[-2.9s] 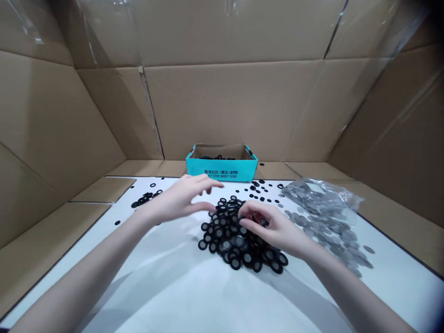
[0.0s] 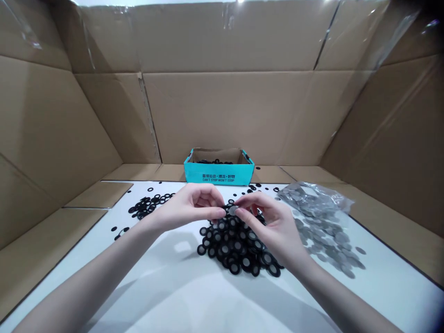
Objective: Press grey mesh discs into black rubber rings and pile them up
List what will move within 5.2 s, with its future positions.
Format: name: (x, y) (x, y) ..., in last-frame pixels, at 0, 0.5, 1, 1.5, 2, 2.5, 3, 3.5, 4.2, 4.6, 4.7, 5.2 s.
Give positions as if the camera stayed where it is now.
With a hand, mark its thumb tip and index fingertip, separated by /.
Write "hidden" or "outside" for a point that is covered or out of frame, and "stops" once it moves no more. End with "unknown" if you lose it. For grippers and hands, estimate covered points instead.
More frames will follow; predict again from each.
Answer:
black rubber ring: (228, 210) (235, 211) (237, 215) stops
left hand: (227, 213)/(222, 210) (237, 219)/(234, 214) (237, 215)/(234, 219) (235, 220)/(232, 223) (229, 219)/(229, 224) (235, 215)/(235, 218) (232, 223)/(230, 227) (235, 215)/(233, 222) (231, 223)/(229, 227) (236, 217)/(231, 222) (235, 218)/(231, 223) (234, 221)/(232, 224)
right hand: (237, 208)/(235, 208) (239, 209)/(239, 214) (243, 215)/(243, 224) (244, 217)/(246, 227) (240, 218)/(241, 226) (241, 216)/(242, 224) (239, 219)/(244, 229) (240, 216)/(242, 223) (239, 219)/(240, 227) (241, 216)/(245, 226) (242, 217)/(246, 227) (240, 217)/(241, 224)

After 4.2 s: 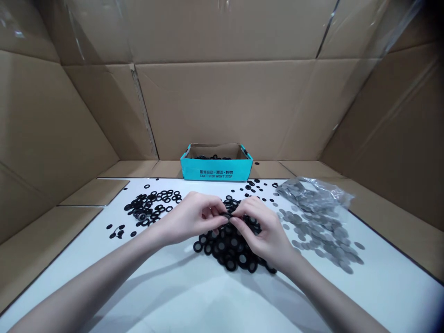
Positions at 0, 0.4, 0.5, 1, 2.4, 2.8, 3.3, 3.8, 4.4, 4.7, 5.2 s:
left hand: (226, 220)/(224, 224) (231, 214)/(226, 219) (230, 216)/(226, 220) (229, 218)/(227, 222) (230, 215)/(229, 221) (236, 223)/(235, 211) (231, 220)/(239, 213) (237, 233)/(240, 215) (233, 229)/(243, 216) (233, 219)/(239, 216) (237, 226)/(235, 214)
right hand: (234, 216)/(235, 224) (236, 213)/(240, 223) (237, 214)/(241, 224) (235, 214)/(237, 221) (239, 214)/(237, 219) (239, 208)/(240, 217) (233, 215)/(229, 219) (230, 219)/(227, 222) stops

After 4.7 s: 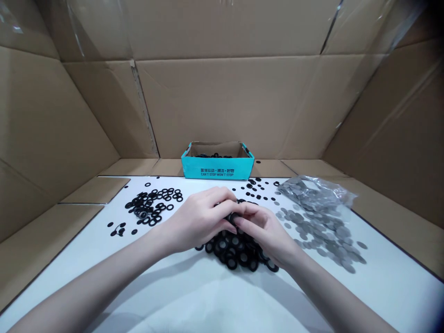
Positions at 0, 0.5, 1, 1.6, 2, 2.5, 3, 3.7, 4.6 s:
left hand: (235, 218)/(241, 214) (239, 225)/(237, 212) (231, 214)/(229, 219) (231, 214)/(231, 215) (229, 212)/(244, 213) (229, 216)/(246, 213) (190, 181)/(192, 178) (159, 197)/(155, 192) (150, 198)/(154, 192)
right hand: (232, 218)/(232, 222) (231, 217)/(231, 221) (236, 214)/(237, 217) (237, 213)/(238, 216) (233, 215)/(234, 222) (233, 216)/(235, 223) (241, 210)/(240, 210) (252, 194)/(252, 184) (300, 222)/(298, 217)

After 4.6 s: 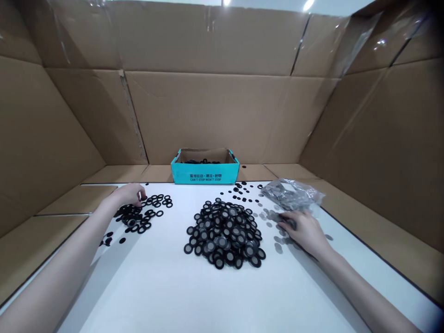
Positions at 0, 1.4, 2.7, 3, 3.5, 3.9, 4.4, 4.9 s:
black rubber ring: hidden (191, 198) (218, 219) (221, 219) (221, 217) (223, 220) (224, 220) (221, 228)
left hand: (139, 205)/(143, 199) (196, 203)/(193, 204) (222, 223)/(216, 222) (222, 219)/(221, 221) (220, 215)/(221, 217) (222, 221)/(221, 223) (221, 226)/(225, 210) (218, 230)/(223, 226)
right hand: (280, 221)/(279, 217) (222, 208)/(223, 212) (229, 225)/(219, 225) (233, 222)/(223, 224) (230, 224)/(225, 227) (230, 224)/(227, 227) (231, 224)/(230, 230) (229, 232)/(233, 239)

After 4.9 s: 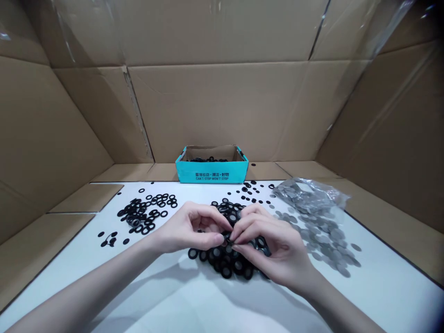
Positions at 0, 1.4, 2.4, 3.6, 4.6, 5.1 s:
black rubber ring: (228, 238) (234, 270) (203, 219) (224, 231) stops
small black rubber plug: (231, 241) (238, 271) (259, 183) hidden hidden hidden
left hand: (225, 240)/(230, 234) (234, 274)/(227, 279) (204, 220)/(202, 224) (227, 240)/(218, 239) (225, 231)/(219, 236) (222, 230)/(218, 235)
right hand: (237, 242)/(242, 253) (238, 272)/(250, 278) (259, 176)/(259, 173) (226, 225)/(228, 227) (234, 228)/(235, 240) (232, 228)/(233, 240)

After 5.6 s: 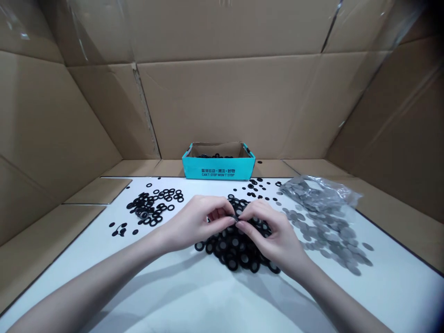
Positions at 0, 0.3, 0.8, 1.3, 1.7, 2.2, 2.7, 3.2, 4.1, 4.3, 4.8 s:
left hand: (233, 220)/(232, 224) (232, 222)/(229, 225) (234, 219)/(232, 223) (232, 224)/(231, 228) (229, 227)/(227, 232) (235, 218)/(233, 224) (235, 222)/(235, 223) (234, 221)/(235, 224) (233, 225)/(234, 229) (237, 223)/(237, 221) (237, 224)/(235, 226)

